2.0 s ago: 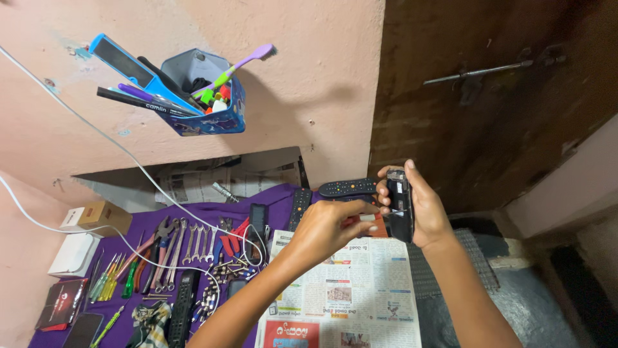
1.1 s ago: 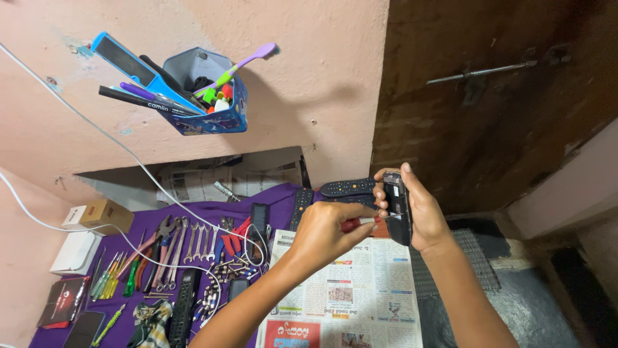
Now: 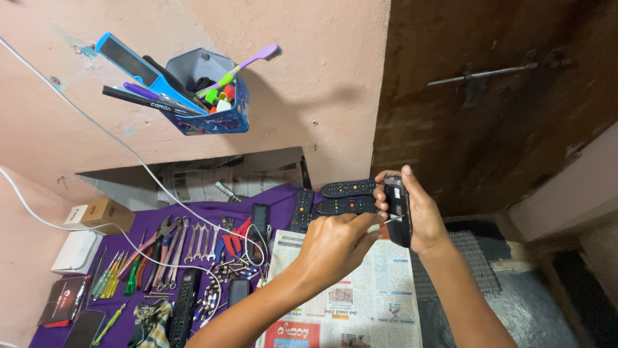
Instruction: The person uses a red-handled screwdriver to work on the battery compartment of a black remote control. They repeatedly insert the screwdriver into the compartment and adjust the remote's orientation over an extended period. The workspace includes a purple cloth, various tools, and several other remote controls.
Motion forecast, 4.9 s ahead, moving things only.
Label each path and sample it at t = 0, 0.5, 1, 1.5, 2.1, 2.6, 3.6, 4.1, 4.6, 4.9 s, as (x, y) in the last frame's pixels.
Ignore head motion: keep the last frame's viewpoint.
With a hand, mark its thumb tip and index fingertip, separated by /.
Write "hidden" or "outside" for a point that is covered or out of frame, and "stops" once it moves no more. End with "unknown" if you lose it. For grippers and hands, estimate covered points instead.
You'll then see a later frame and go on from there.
red and white screwdriver: (369, 229) (365, 231) (363, 224) (369, 229) (383, 224) (380, 223) (371, 228) (369, 227) (371, 225) (365, 225)
left hand: (376, 233)/(380, 218) (376, 234)/(380, 218) (376, 226)/(371, 225) (378, 234)/(374, 227) (366, 228)/(375, 212) (371, 231)/(372, 214) (374, 236)/(368, 226) (376, 233)/(368, 228) (374, 224)/(366, 238) (366, 228)/(366, 219)
right hand: (408, 167)/(379, 182) (410, 167)/(381, 182) (403, 170)/(376, 184) (404, 171)/(378, 187) (403, 171)/(374, 190) (398, 169)/(373, 186) (403, 170)/(376, 184) (405, 172)/(379, 183) (404, 176)/(380, 180) (416, 166)/(390, 172)

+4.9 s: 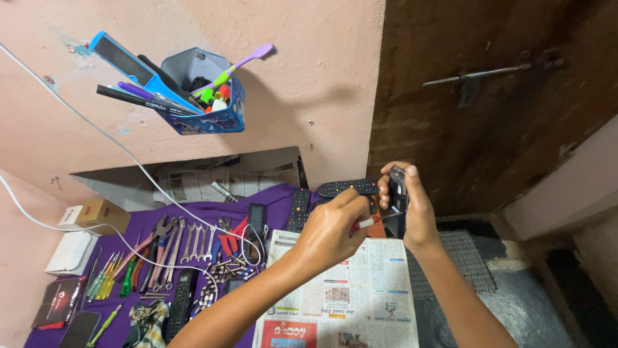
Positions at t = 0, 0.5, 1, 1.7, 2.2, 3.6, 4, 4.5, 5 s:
black handset with open battery compartment: (397, 202) (403, 200) (403, 199) (406, 202) (399, 204) (383, 212) (396, 206) (408, 203) (405, 204)
red and white screwdriver: (361, 224) (378, 216) (371, 222) (375, 219) (377, 209) (367, 196) stops
left hand: (362, 228)/(362, 219) (370, 224)/(373, 212) (372, 211)/(369, 210) (373, 231)/(377, 213) (381, 214)/(390, 193) (364, 186)/(347, 195) (355, 187)/(343, 185) (357, 192)/(351, 181) (360, 188)/(342, 170)
right hand: (412, 166)/(387, 172) (428, 164)/(395, 169) (426, 164)/(393, 170) (438, 164)/(399, 169) (432, 161)/(392, 167) (411, 177)/(382, 182) (429, 171)/(395, 175) (446, 173)/(411, 172) (443, 175)/(407, 173)

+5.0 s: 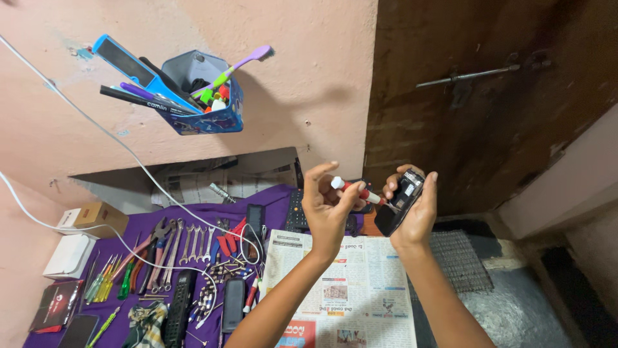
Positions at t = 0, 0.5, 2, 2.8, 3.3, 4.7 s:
black handset with open battery compartment: (400, 202) (411, 196) (413, 197) (409, 196) stops
red and white screwdriver: (360, 191) (354, 193) (376, 212) (373, 208) (368, 202) (365, 194)
left hand: (356, 186)/(338, 169) (342, 193)/(331, 177) (383, 219)/(364, 206) (378, 213)/(361, 199) (375, 204)/(343, 202) (356, 189)/(338, 186)
right hand: (437, 173)/(402, 172) (452, 166)/(415, 166) (455, 166)/(415, 164) (449, 166)/(408, 165) (446, 166)/(409, 165) (442, 169)/(407, 166)

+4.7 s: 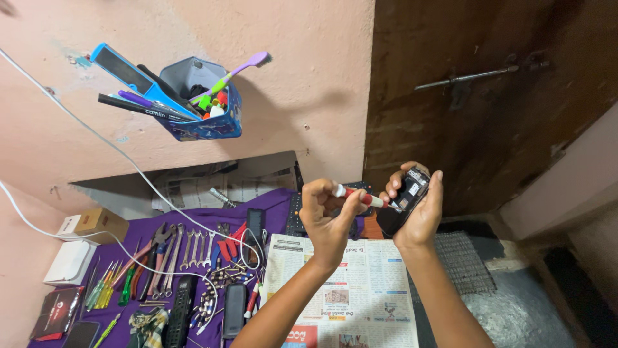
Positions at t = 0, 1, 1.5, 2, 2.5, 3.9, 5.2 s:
red and white screwdriver: (364, 198) (372, 200) (368, 202) (374, 202) (367, 200) (352, 207) (364, 209)
left hand: (355, 193)/(337, 190) (365, 197)/(358, 194) (366, 196)/(345, 191) (359, 200)/(364, 191) (365, 198)/(346, 213) (346, 190)/(332, 210) (365, 207)/(356, 198)

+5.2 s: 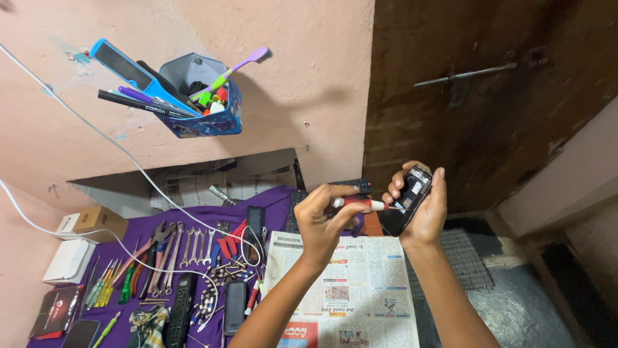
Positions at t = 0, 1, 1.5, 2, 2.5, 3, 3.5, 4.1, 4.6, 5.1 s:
black handset with open battery compartment: (407, 200) (410, 199) (409, 199) (412, 199) (407, 200) (407, 201) (403, 201) (399, 204) (388, 214) (362, 253)
red and white screwdriver: (363, 204) (365, 201) (366, 198) (366, 199) (363, 198) (363, 200) (359, 200) (354, 207) (344, 211) (329, 247)
left hand: (364, 203)/(355, 193) (351, 197)/(334, 199) (350, 199)/(353, 181) (353, 196)/(347, 192) (351, 193)/(347, 187) (348, 198)/(344, 192) (347, 197)/(338, 182) (343, 195)/(324, 204) (329, 214)/(326, 189) (320, 241)/(313, 237)
right hand: (442, 168)/(408, 169) (447, 170)/(413, 169) (445, 169)/(411, 167) (448, 169)/(414, 168) (443, 170)/(408, 170) (442, 171)/(408, 170) (438, 170)/(404, 170) (432, 171)/(400, 172) (416, 181)/(385, 184) (383, 224)/(361, 227)

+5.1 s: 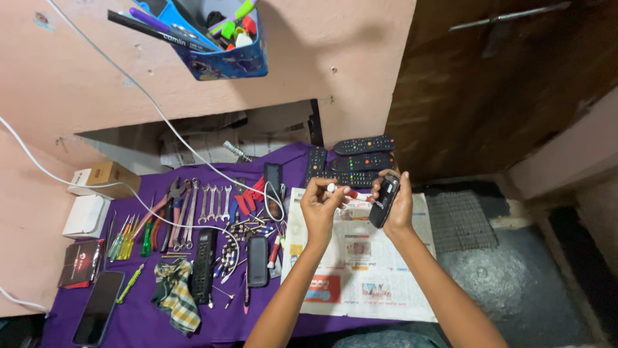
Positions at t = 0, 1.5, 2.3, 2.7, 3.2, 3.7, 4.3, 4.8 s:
black handset with open battery compartment: (384, 201) (392, 203) (396, 198) (396, 197) (396, 197) (397, 200) (397, 206) (369, 192)
red and white screwdriver: (352, 194) (355, 199) (365, 192) (364, 192) (367, 190) (367, 192) (345, 200) (332, 209)
left hand: (344, 188)/(336, 185) (349, 196)/(343, 184) (356, 187)/(356, 183) (357, 184)/(346, 186) (362, 182)/(350, 191) (363, 185)/(352, 189) (340, 188)/(337, 190) (324, 198)/(321, 203)
right hand: (407, 173)/(383, 175) (412, 176)/(391, 179) (419, 171)/(397, 175) (419, 170)/(396, 174) (418, 171)/(396, 174) (419, 173)/(398, 177) (410, 176)/(397, 183) (356, 193)/(371, 189)

